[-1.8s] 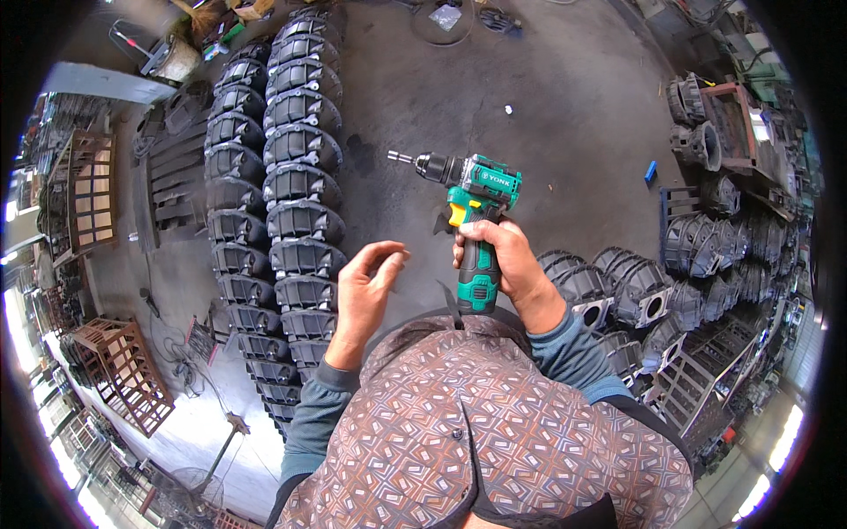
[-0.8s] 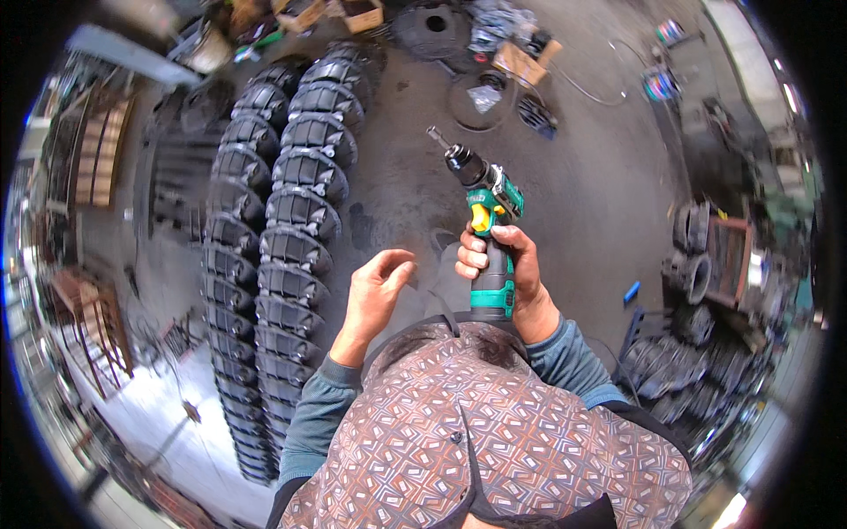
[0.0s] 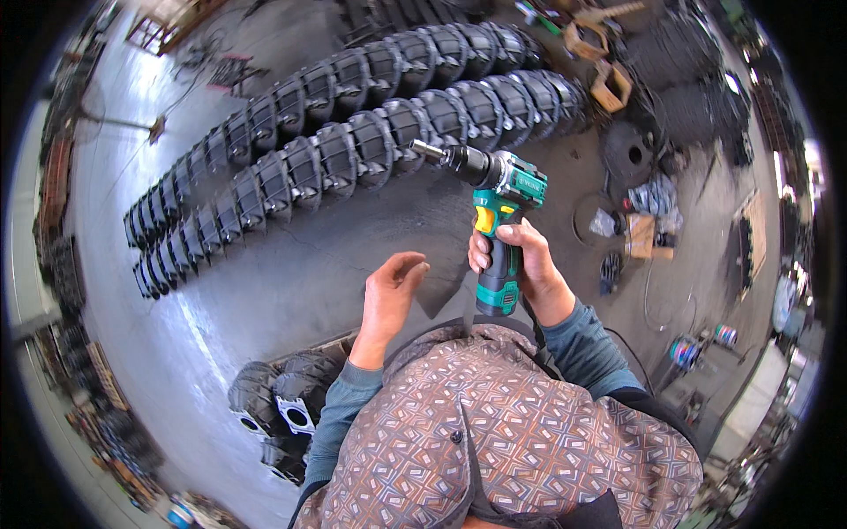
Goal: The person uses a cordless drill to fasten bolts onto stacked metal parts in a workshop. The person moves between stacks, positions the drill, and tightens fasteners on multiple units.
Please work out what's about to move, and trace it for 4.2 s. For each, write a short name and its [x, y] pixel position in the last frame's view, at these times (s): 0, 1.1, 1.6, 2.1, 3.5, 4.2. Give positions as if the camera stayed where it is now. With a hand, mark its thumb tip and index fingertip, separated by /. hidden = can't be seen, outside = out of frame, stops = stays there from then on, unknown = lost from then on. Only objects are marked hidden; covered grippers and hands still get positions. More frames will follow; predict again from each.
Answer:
green cordless drill: [503, 194] [122, 283] [91, 304] [111, 291] [120, 281] [125, 256]
left hand: [419, 269]/[420, 262] [287, 405]/[289, 405] [199, 403]/[201, 402] [162, 394]/[162, 396] [90, 229]/[91, 233] [102, 225]/[105, 221]
right hand: [506, 228]/[474, 222] [129, 297]/[130, 292] [96, 314]/[96, 309] [114, 302]/[114, 298] [116, 277]/[119, 281] [121, 251]/[123, 252]

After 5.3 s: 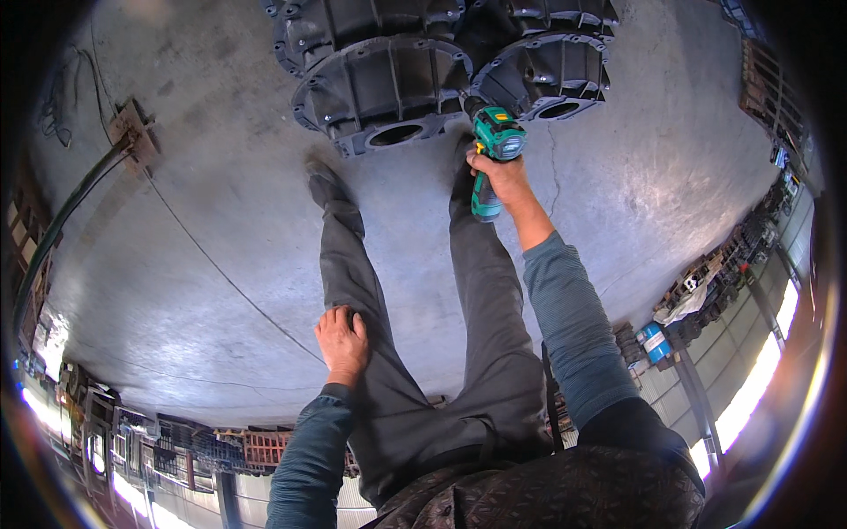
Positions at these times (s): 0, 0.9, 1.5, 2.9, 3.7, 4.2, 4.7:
green cordless drill: [496, 140] [497, 131] [428, 167] [360, 163] [422, 131] [496, 47] [501, 34]
right hand: [471, 156]/[472, 151] [482, 151]/[490, 147] [418, 202]/[422, 195] [361, 182]/[370, 164] [401, 170]/[399, 164] [471, 67]/[472, 61] [479, 59]/[480, 62]

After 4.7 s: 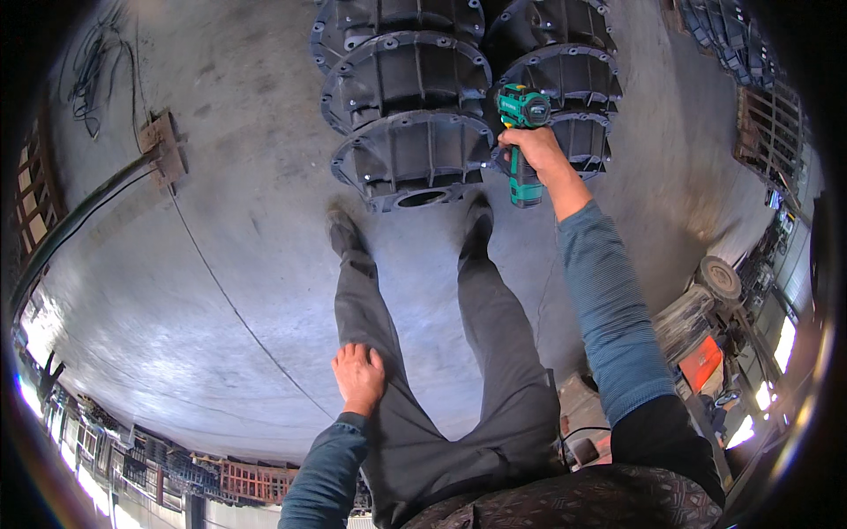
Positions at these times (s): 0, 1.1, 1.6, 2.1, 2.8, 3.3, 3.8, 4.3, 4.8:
green cordless drill: [523, 115] [511, 122] [398, 107] [408, 108] [399, 107] [395, 104] [394, 111] [480, 253] [526, 99]
left hand: [373, 352]/[367, 351] [378, 348]/[371, 348] [377, 350]/[372, 352] [377, 353]/[371, 353] [378, 353]/[372, 353] [378, 353]/[373, 353] [368, 350]/[364, 351] [325, 333]/[316, 326] [250, 204]/[247, 196]
right hand: [502, 137]/[503, 139] [495, 154]/[493, 147] [387, 139]/[392, 136] [394, 143]/[396, 135] [389, 143]/[394, 140] [392, 138]/[398, 134] [396, 146]/[410, 135] [451, 275]/[452, 255] [497, 109]/[494, 111]

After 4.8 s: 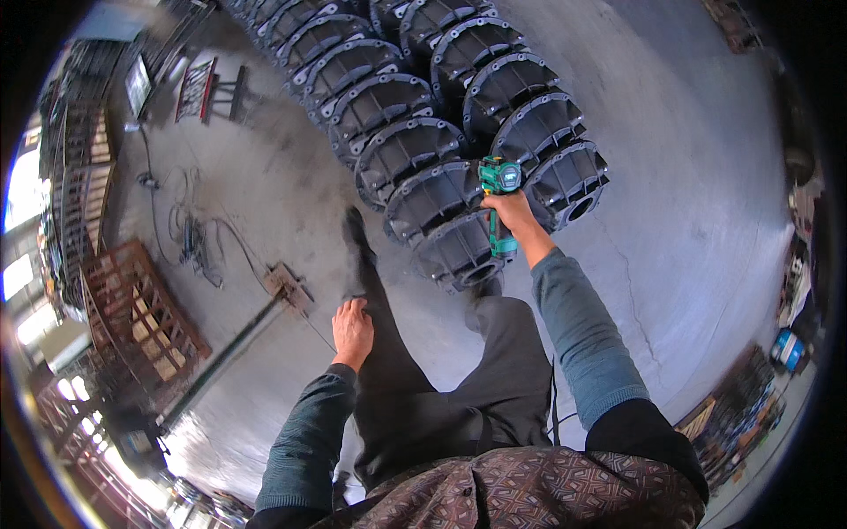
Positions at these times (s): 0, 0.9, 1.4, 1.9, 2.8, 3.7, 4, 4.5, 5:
green cordless drill: [499, 183] [480, 170] [478, 167] [473, 172] [488, 187] [397, 229] [398, 227] [396, 229] [386, 231]
left hand: [365, 313]/[363, 309] [322, 249]/[318, 247] [322, 246]/[317, 245] [322, 245]/[317, 245] [323, 248]/[318, 248] [321, 268]/[317, 264] stops
right hand: [483, 201]/[484, 202] [458, 182]/[463, 180] [463, 183]/[466, 181] [464, 191]/[471, 193] [468, 204]/[473, 208] [375, 246]/[377, 245] [377, 241]/[386, 244] [379, 238]/[389, 245] [372, 243]/[384, 243]

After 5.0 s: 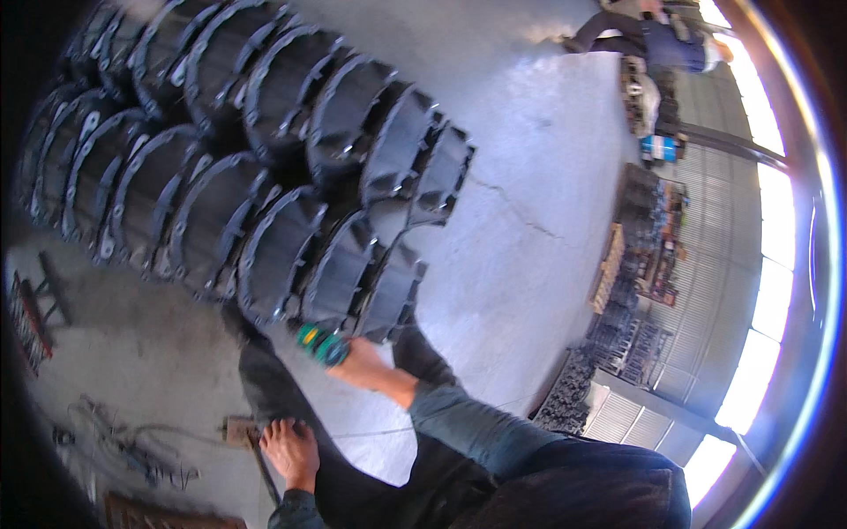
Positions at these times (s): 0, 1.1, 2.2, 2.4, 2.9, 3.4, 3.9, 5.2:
green cordless drill: [323, 345] [369, 235] [365, 226] [366, 223] [359, 222] [302, 177] stops
right hand: [325, 368]/[329, 355] [355, 256]/[350, 244] [354, 252]/[353, 244] [355, 251]/[354, 243] [349, 251]/[341, 241] [291, 209]/[292, 201] [294, 211]/[296, 205] [302, 204]/[303, 200]

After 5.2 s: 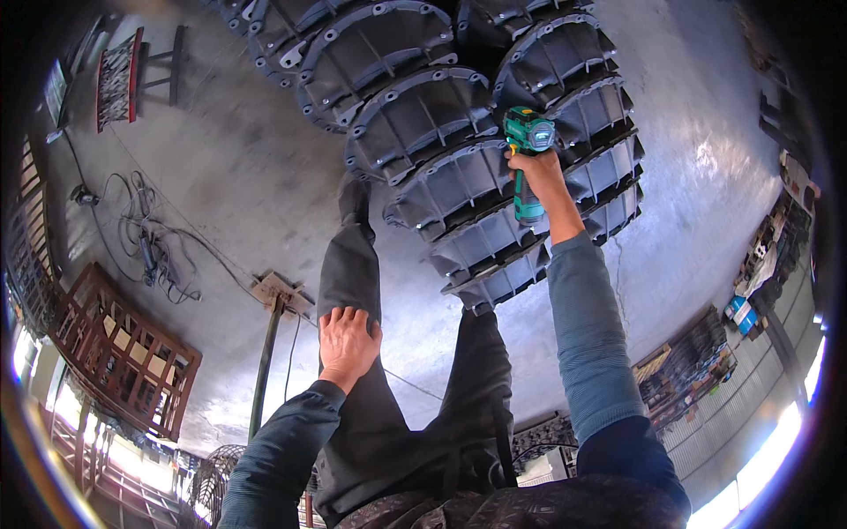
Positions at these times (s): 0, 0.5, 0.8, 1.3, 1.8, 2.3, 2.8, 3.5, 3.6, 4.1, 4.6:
green cordless drill: [528, 138] [536, 172] [442, 204] [433, 200] [440, 200] [433, 195] [408, 185] [364, 150] [371, 155] [399, 137] [399, 150]
left hand: [374, 325]/[363, 321] [372, 322]/[362, 322] [371, 319]/[362, 319] [366, 318]/[357, 315] [363, 308]/[354, 306] [371, 305]/[362, 301] [313, 287]/[305, 275] [254, 209]/[250, 203] [254, 206]/[251, 200] [254, 141]/[249, 144] [173, 138]/[172, 129]
right hand: [511, 158]/[510, 155] [519, 197]/[511, 185] [429, 240]/[426, 233] [415, 230]/[415, 224] [423, 228]/[431, 227] [420, 217]/[434, 214] [394, 222]/[393, 224] [341, 171]/[343, 175] [345, 175]/[347, 178] [372, 160]/[379, 157] [366, 160]/[375, 170]

